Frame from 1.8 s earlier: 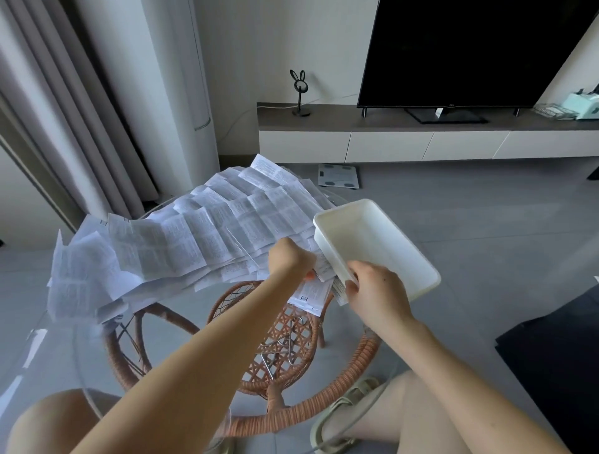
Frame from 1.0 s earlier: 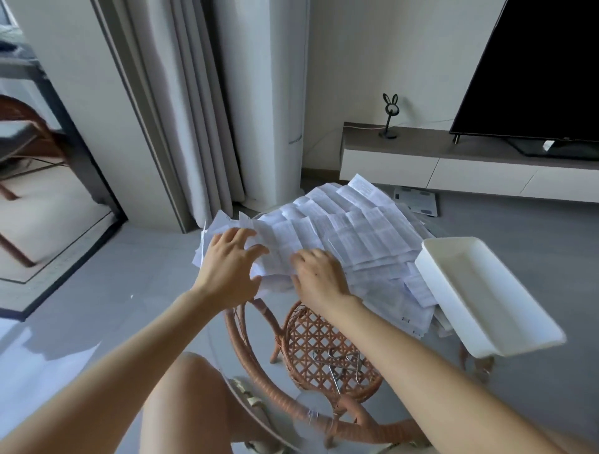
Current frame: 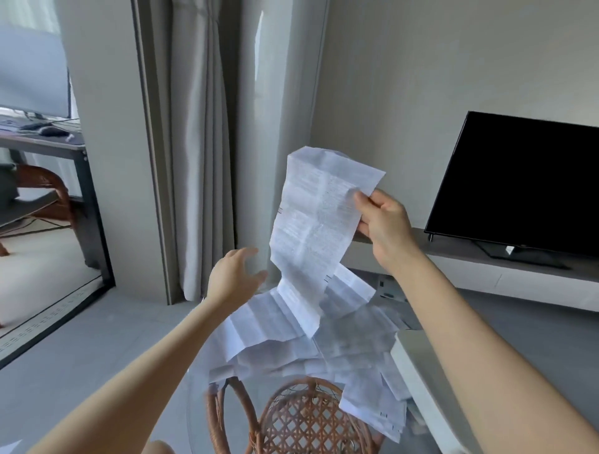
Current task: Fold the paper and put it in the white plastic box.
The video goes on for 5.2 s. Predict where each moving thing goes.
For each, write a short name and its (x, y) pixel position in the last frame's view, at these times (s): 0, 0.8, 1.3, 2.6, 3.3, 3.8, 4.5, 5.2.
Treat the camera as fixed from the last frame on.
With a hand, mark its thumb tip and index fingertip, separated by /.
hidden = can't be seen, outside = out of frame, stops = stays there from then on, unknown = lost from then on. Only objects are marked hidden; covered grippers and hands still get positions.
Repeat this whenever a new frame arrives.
long printed paper leaflet: (316, 225) (333, 416) outside outside outside outside outside (313, 427)
left hand: (264, 268)/(253, 246) (274, 438)/(275, 440) outside/(304, 420) outside/(292, 416) (283, 453)/(284, 421) (283, 451)/(284, 417) outside/(288, 410) (306, 448)/(317, 418)
right hand: (353, 197)/(345, 199) outside/(367, 419) outside (307, 426)/(333, 435) (307, 417)/(336, 419) (305, 416)/(333, 419) (304, 430)/(323, 428) (327, 384)/(340, 395)

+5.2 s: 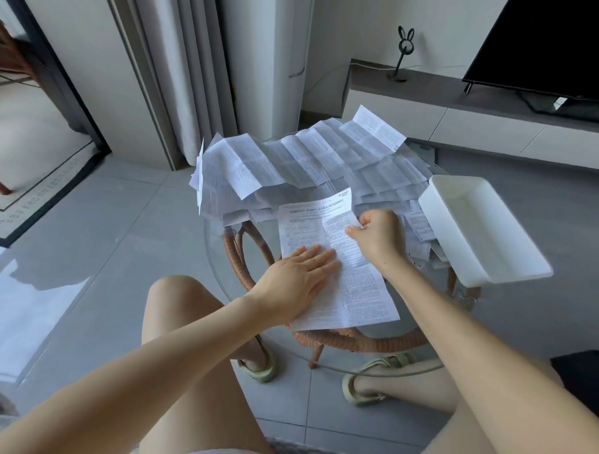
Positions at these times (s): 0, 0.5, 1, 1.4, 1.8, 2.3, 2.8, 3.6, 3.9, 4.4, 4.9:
long printed paper leaflet: (335, 262) (328, 263) (329, 265) (331, 267) (332, 271) (329, 282) (337, 316) (323, 305) (330, 313) (346, 316) (347, 299)
left hand: (330, 277)/(339, 256) (340, 316)/(341, 252) (336, 326)/(341, 255) (328, 338)/(342, 257) (315, 342)/(335, 265) (305, 371)/(338, 284) (277, 358)/(309, 309) (235, 293)/(243, 302) (268, 285)/(261, 315) (288, 278)/(289, 280) (296, 286)/(306, 283)
right hand: (349, 227)/(365, 235) (345, 307)/(344, 301) (341, 321)/(340, 294) (357, 324)/(349, 288) (381, 319)/(371, 290) (351, 379)/(354, 319) (389, 336)/(390, 341) (337, 272)/(339, 273) (393, 338)/(399, 328) (411, 366)/(413, 353) (362, 277)/(373, 276)

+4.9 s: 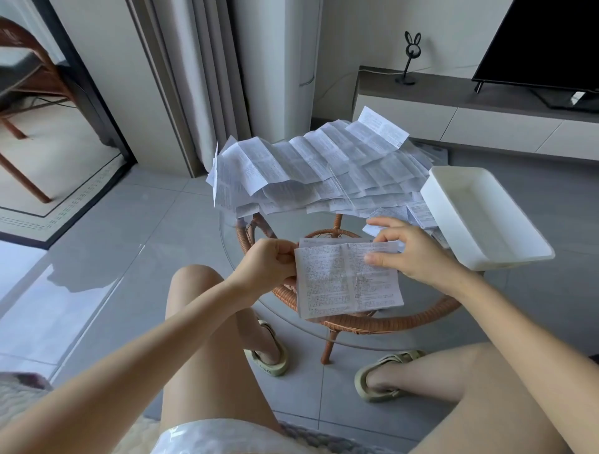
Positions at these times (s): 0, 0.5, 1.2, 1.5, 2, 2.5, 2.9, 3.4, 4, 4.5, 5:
long printed paper leaflet: (348, 278) (348, 272) (352, 290) (351, 291) (349, 292) (348, 290) (350, 282) (341, 270) (343, 273) (342, 275) (348, 286)
left hand: (301, 267)/(310, 263) (297, 254)/(303, 256) (340, 292)/(337, 257) (341, 302)/(331, 295) (350, 304)/(344, 304) (346, 305)/(347, 291) (353, 293)/(361, 265) (355, 291)/(354, 256) (321, 293)/(342, 269) (311, 290)/(338, 273) (335, 326)/(339, 303)
right hand: (362, 258)/(372, 257) (365, 254)/(374, 255) (368, 274)/(375, 276) (357, 274)/(371, 275) (355, 271)/(367, 271) (363, 269)/(372, 258) (369, 255)/(375, 246) (353, 291)/(353, 274) (390, 298)/(373, 273) (356, 331)/(364, 297) (383, 354)/(365, 325)

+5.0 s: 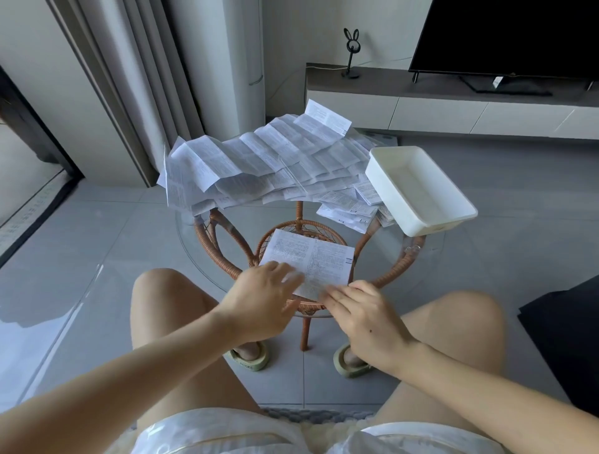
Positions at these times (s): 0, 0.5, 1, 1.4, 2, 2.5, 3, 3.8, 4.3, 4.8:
long printed paper leaflet: (307, 264) (309, 283) (302, 281) (302, 263) (302, 270) (302, 269) (306, 270) (309, 272) (307, 274) (306, 281)
left hand: (298, 302)/(301, 281) (301, 318)/(302, 303) (280, 306)/(284, 298) (275, 267)/(269, 285) (272, 274)/(280, 274) (274, 272)/(279, 273) (279, 283)/(294, 275) (280, 284)/(302, 271) (286, 299)/(300, 270) (290, 272)/(276, 286)
right hand: (345, 320)/(326, 297) (348, 300)/(334, 290) (325, 306)/(319, 303) (321, 266)/(340, 283) (324, 273)/(339, 288) (327, 269)/(349, 285) (328, 268)/(349, 282) (332, 285)/(343, 247) (311, 306)/(317, 274) (336, 265)/(328, 275)

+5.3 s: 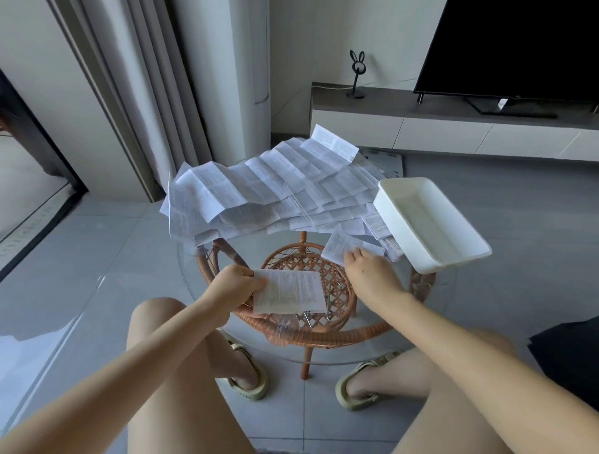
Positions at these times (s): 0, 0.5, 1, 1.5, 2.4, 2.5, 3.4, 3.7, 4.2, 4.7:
long printed paper leaflet: (289, 291) (271, 282) (307, 288) (326, 265) (375, 225) (374, 226) (360, 225) stops
small folded paper leaflet: (350, 249) (361, 314) (337, 271) (328, 271) (370, 237) (369, 238) (366, 236) (366, 236) (366, 236) hidden
long printed paper leaflet: (264, 176) (264, 176) (264, 176) (264, 176) (264, 176) (264, 176) (264, 164) (257, 168) (256, 173) (296, 182)
left hand: (264, 280)/(267, 285) (251, 264)/(243, 258) (294, 270)/(290, 271) (305, 257)/(305, 256) (342, 220)/(345, 217) (343, 220)/(344, 218) (243, 176)/(252, 179) (196, 170)/(214, 168) (203, 151)/(214, 153) (197, 130)/(208, 127)
right hand: (359, 274)/(356, 262) (353, 361)/(366, 325) (366, 283)/(357, 272) (334, 276)/(332, 270) (408, 241)/(408, 247) (402, 252)/(404, 254) (259, 183)/(258, 167) (267, 186)/(265, 174) (236, 198)/(229, 196) (329, 191)/(312, 195)

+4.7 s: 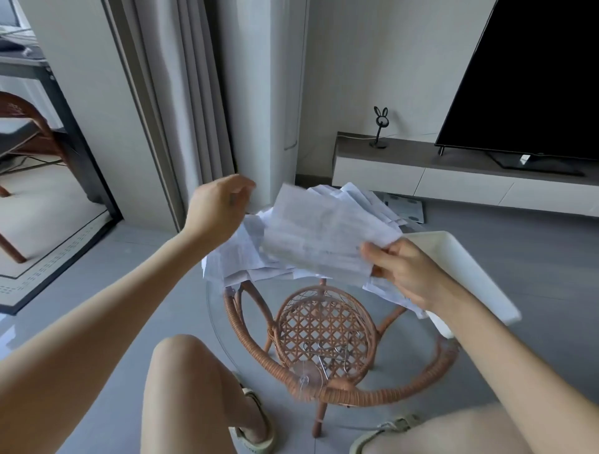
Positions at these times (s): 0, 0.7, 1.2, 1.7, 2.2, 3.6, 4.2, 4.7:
long printed paper leaflet: (328, 234) (343, 355) (318, 319) (314, 312) (372, 232) (314, 332) (369, 365) (335, 382)
left hand: (242, 184)/(251, 181) (294, 381)/(307, 337) (251, 299)/(261, 324) (266, 310)/(262, 313) (246, 302)/(249, 307) (275, 337)/(269, 339) (308, 379)/(321, 339) (277, 369)/(285, 364)
right hand: (361, 248)/(343, 249) (387, 342)/(380, 347) (323, 275)/(326, 283) (345, 330)/(351, 321) (422, 182)/(417, 183) (339, 312)/(358, 314) (409, 322)/(410, 317) (335, 325)/(360, 321)

